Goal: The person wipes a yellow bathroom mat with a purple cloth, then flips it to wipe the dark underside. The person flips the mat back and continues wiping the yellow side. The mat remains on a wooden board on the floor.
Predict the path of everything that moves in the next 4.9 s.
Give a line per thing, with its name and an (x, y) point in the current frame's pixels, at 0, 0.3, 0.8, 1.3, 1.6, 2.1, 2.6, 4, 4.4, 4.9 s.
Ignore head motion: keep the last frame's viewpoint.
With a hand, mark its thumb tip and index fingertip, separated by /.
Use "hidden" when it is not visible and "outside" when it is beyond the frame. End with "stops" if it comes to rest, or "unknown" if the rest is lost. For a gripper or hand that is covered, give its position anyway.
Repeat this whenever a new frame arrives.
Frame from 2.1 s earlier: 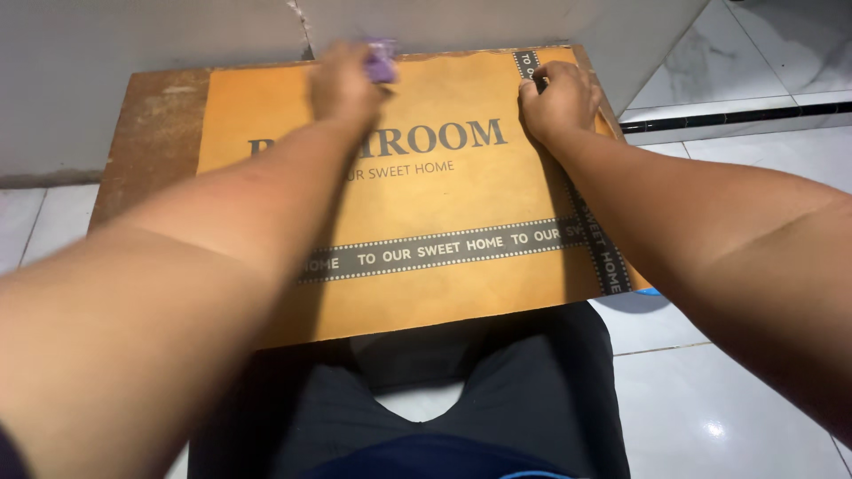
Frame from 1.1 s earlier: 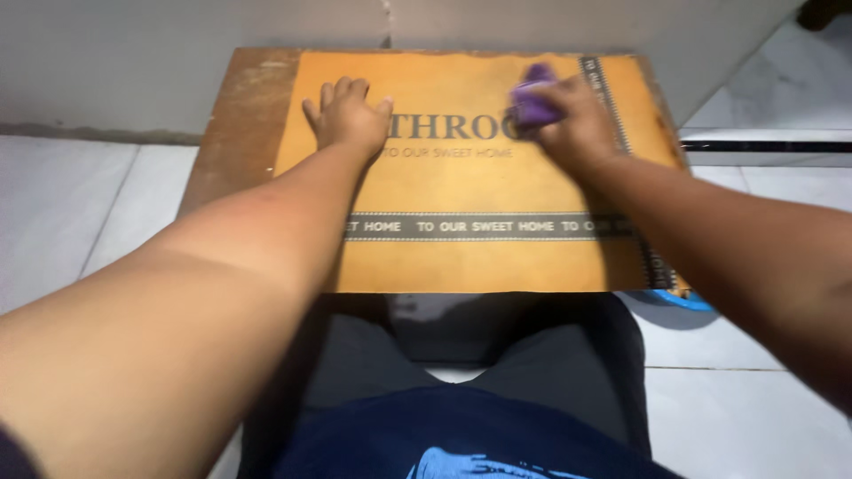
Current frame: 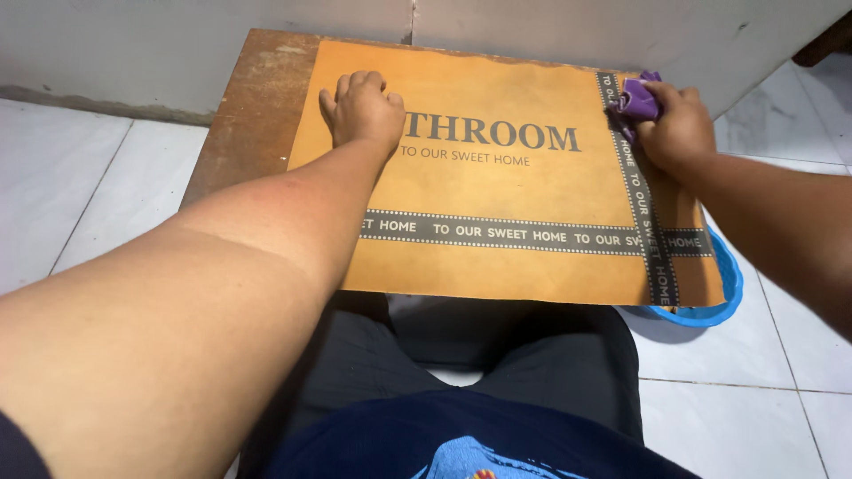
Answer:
purple cloth: (638, 101) (555, 74) (595, 136) (545, 122) (604, 141) (566, 74) (573, 122) (600, 59) (515, 90) (504, 82)
left hand: (391, 98)/(383, 87) (390, 99)/(384, 91) (390, 100)/(385, 96) (388, 99)/(383, 95) (389, 95)/(380, 84) (388, 92)/(375, 79) (389, 92)/(378, 80) (393, 89)/(383, 82) (547, 100)/(511, 78) (507, 122)/(495, 87)
right hand: (645, 124)/(650, 86) (575, 100)/(567, 51) (595, 159)/(601, 119) (561, 138)/(558, 95) (617, 168)/(617, 123) (579, 106)/(576, 51) (581, 150)/(580, 104) (607, 79)/(627, 31) (560, 110)/(561, 93) (599, 122)/(613, 110)

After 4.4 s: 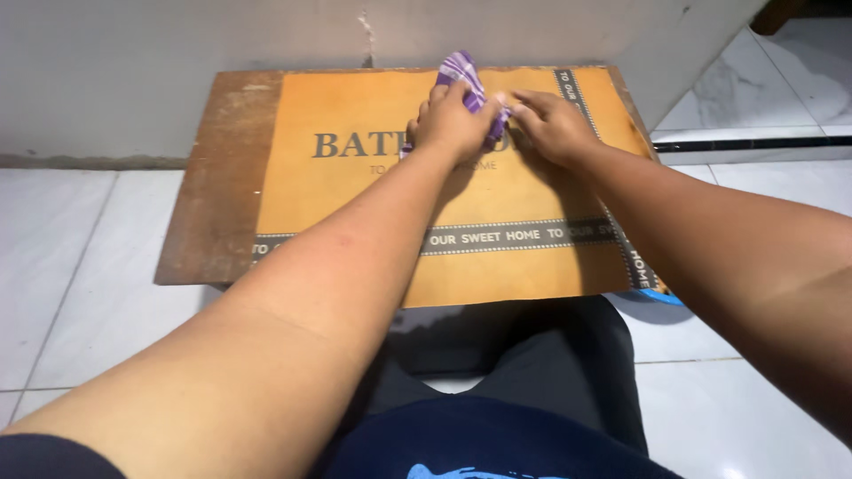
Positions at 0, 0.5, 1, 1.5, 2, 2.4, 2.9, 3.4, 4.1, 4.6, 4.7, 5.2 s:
purple cloth: (469, 96) (457, 90) (361, 38) (527, 118) (347, 79) (543, 79) (383, 76) (571, 166) (541, 124) (445, 190) (393, 193) (576, 167)
left hand: (500, 101)/(464, 84) (465, 127)/(449, 95) (357, 50)/(356, 44) (512, 144)/(509, 114) (342, 85)/(331, 68) (534, 104)/(526, 73) (374, 101)/(362, 77) (566, 210)/(565, 169) (519, 166)/(511, 128) (461, 221)/(431, 200) (407, 221)/(382, 198) (565, 203)/(552, 171)
right hand: (514, 109)/(514, 93) (556, 115)/(569, 101) (559, 114)/(571, 101) (560, 115)/(569, 103) (561, 115)/(570, 103) (561, 115)/(570, 103) (562, 112)/(571, 100) (574, 116)/(572, 102) (572, 119)/(572, 107) (571, 115)/(573, 103) (568, 115)/(571, 103) (570, 145)/(573, 105)

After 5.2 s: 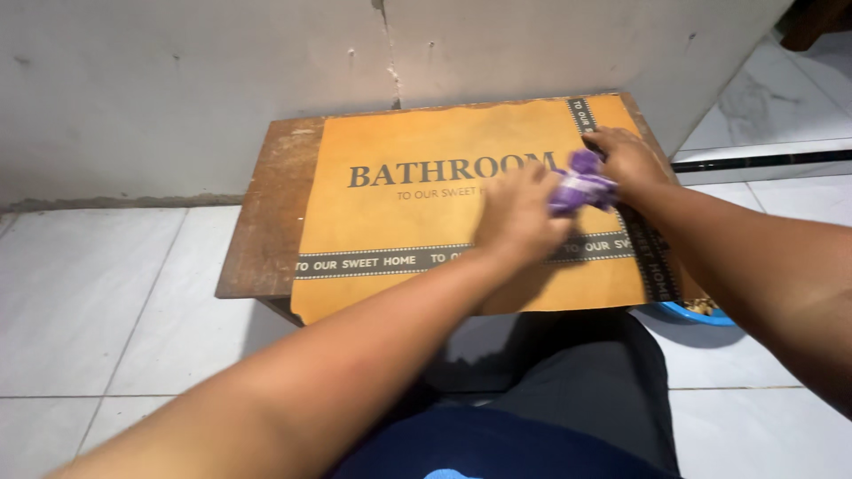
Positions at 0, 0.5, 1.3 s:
purple cloth: (579, 185) (559, 218) (369, 147)
left hand: (571, 218)/(557, 190) (562, 253)/(548, 215) (384, 162)/(361, 152)
right hand: (582, 167)/(584, 131) (599, 152)/(602, 139) (560, 140)/(568, 130)

